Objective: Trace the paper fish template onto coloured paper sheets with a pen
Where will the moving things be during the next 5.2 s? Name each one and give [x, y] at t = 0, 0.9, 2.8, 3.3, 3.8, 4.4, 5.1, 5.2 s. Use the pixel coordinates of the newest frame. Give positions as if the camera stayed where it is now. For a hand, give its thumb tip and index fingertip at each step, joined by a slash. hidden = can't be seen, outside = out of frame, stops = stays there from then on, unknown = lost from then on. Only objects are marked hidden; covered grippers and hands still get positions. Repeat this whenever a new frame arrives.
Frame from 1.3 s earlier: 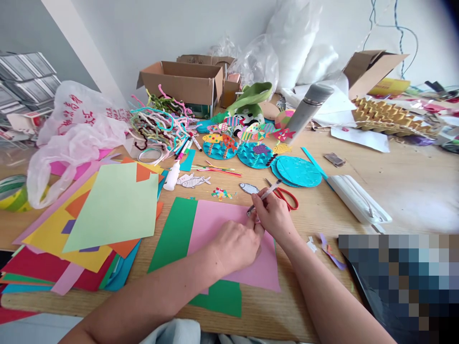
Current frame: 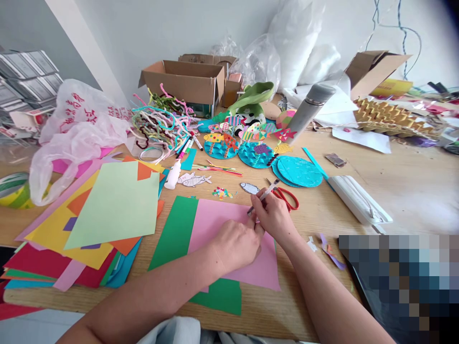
white pen with black ends: [263, 196] [262, 196] [277, 229] [276, 229] [277, 229] [280, 228] stops
right hand: [253, 197]/[256, 205] [252, 197]/[257, 206] [265, 227]/[266, 229] [265, 227]/[264, 229] [266, 227]/[267, 230] [269, 225]/[271, 230] stops

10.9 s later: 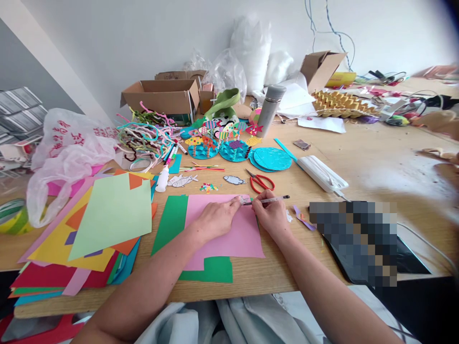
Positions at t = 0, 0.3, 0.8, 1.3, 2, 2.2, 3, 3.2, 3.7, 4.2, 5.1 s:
left hand: [227, 214]/[241, 200] [227, 213]/[243, 201] [227, 214]/[243, 202] [230, 212]/[243, 203] [237, 208]/[249, 204] [237, 207]/[250, 202] stops

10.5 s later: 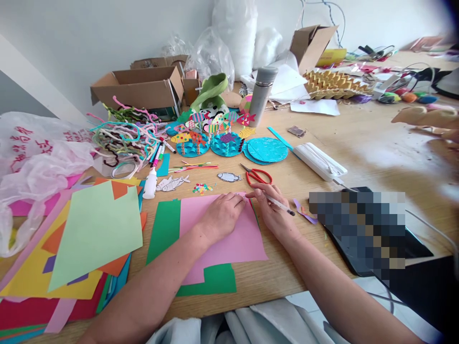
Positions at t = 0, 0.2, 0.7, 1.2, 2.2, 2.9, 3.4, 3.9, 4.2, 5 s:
white pen with black ends: [278, 204] [266, 206] [262, 206] [260, 206] [260, 208] [262, 215] [261, 214] [260, 214] [261, 213] [263, 181]
left hand: [239, 209]/[248, 202] [241, 208]/[248, 202] [234, 207]/[250, 200] [218, 201]/[236, 190] [234, 221]/[241, 209] [236, 220]/[241, 209] [235, 221]/[241, 211] [240, 220]/[243, 210] [244, 221]/[243, 206] [244, 224]/[242, 210]
right hand: [257, 191]/[251, 186] [255, 191]/[248, 189] [253, 192]/[250, 198] [252, 193]/[251, 201] [251, 194]/[250, 201] [249, 198]/[244, 201] [249, 198]/[243, 200] [249, 198]/[243, 200] [248, 197]/[244, 201] [246, 173]/[236, 177]

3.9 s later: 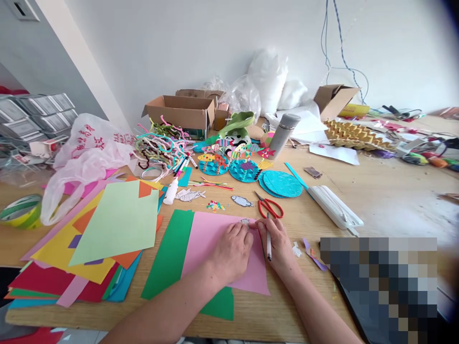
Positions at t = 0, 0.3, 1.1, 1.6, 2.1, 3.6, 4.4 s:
white pen with black ends: [269, 245] [270, 244] [277, 212] [268, 211] [266, 211] [267, 231] [265, 239]
right hand: [260, 225]/[253, 227] [259, 225]/[254, 227] [261, 202]/[251, 203] [252, 205]/[256, 216] [252, 206]/[256, 218] [255, 227]/[249, 220] [254, 230]/[248, 223]

